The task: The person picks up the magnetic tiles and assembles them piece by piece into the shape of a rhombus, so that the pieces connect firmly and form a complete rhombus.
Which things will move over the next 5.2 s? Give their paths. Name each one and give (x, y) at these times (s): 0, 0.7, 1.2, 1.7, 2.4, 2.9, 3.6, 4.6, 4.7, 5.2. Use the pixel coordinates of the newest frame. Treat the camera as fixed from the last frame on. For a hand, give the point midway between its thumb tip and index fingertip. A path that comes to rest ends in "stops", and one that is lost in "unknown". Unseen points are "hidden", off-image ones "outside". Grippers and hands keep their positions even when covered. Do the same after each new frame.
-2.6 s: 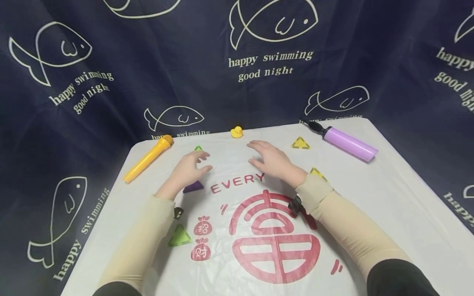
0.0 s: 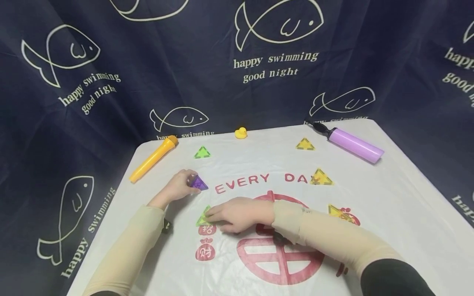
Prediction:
purple triangular magnetic tile: (199, 183) (199, 183) (201, 183) (204, 181) (221, 177) (232, 172) (242, 176) stops
green triangular magnetic tile: (205, 218) (239, 198) (250, 189) (250, 188) (252, 185) stops
left hand: (202, 183) (202, 182) (204, 181) (207, 179) (222, 177) (234, 172) (246, 176) (247, 179) stops
right hand: (217, 226) (249, 207) (261, 197) (259, 195) (258, 188) (258, 186) (257, 187) (261, 182) stops

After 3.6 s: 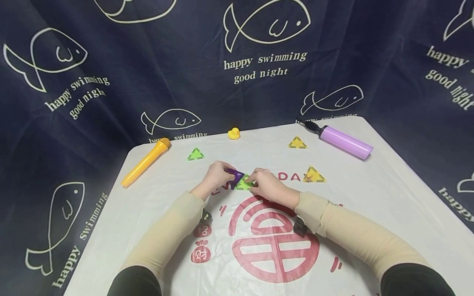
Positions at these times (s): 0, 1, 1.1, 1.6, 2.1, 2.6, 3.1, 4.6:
left hand: (239, 176) (241, 179) (241, 179) (242, 179) (236, 181) (213, 170) (191, 156) (198, 161)

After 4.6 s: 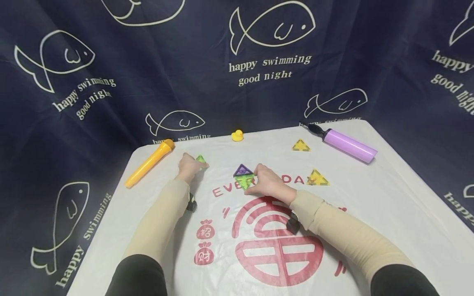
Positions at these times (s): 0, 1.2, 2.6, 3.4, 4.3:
green triangular magnetic tile: (201, 161) (218, 180) (233, 180) (238, 179) (239, 180)
left hand: (202, 163) (221, 180) (232, 180) (238, 181) (240, 182)

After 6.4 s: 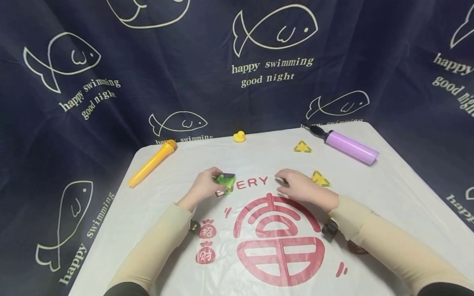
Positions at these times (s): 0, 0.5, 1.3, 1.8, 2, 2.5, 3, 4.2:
yellow triangular magnetic tile: (319, 179) (314, 181) (302, 179) (273, 179) stops
left hand: (229, 182) (226, 180) (226, 180) (226, 180) (225, 180) (217, 196) (244, 206) (280, 199)
right hand: (281, 183) (310, 184) (307, 190) (279, 190) (278, 189) (289, 182) (314, 193) (333, 217)

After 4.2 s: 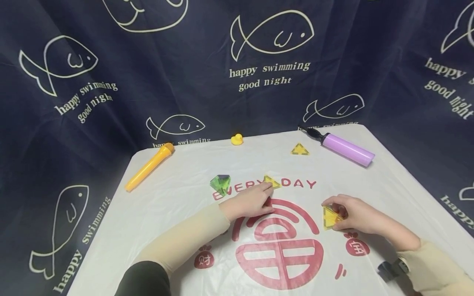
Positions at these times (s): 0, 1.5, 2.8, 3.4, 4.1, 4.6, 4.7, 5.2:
yellow triangular magnetic tile: (331, 217) (277, 175) (266, 177) (266, 177) (268, 174) (269, 172) (269, 172) (272, 175)
yellow triangular magnetic tile: (299, 150) (299, 150) (299, 150) (299, 150) (299, 150) (298, 150) (298, 151) (301, 165)
left hand: (279, 201) (272, 203) (272, 203) (269, 202) (276, 201) (274, 196) (273, 196) (280, 205)
right hand: (331, 218) (287, 172) (276, 177) (291, 174) (304, 156) (303, 155) (303, 157) (308, 171)

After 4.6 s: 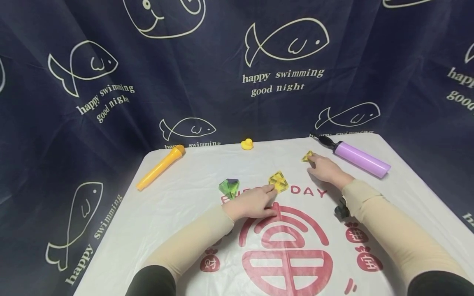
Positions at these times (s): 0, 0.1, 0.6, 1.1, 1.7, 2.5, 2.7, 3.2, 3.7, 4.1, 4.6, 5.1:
yellow triangular magnetic tile: (309, 157) (309, 158) (312, 172) (314, 181) (316, 190) (313, 188) (309, 187) (299, 188) (293, 187) (289, 186) stops
left hand: (282, 203) (281, 203) (288, 212) (294, 211) (294, 210) (294, 211) (293, 210) (293, 210) (293, 209) (292, 208) (292, 208) (290, 212)
right hand: (314, 163) (314, 164) (318, 179) (321, 189) (324, 192) (318, 190) (315, 189) (307, 187) (302, 186) (298, 185) stops

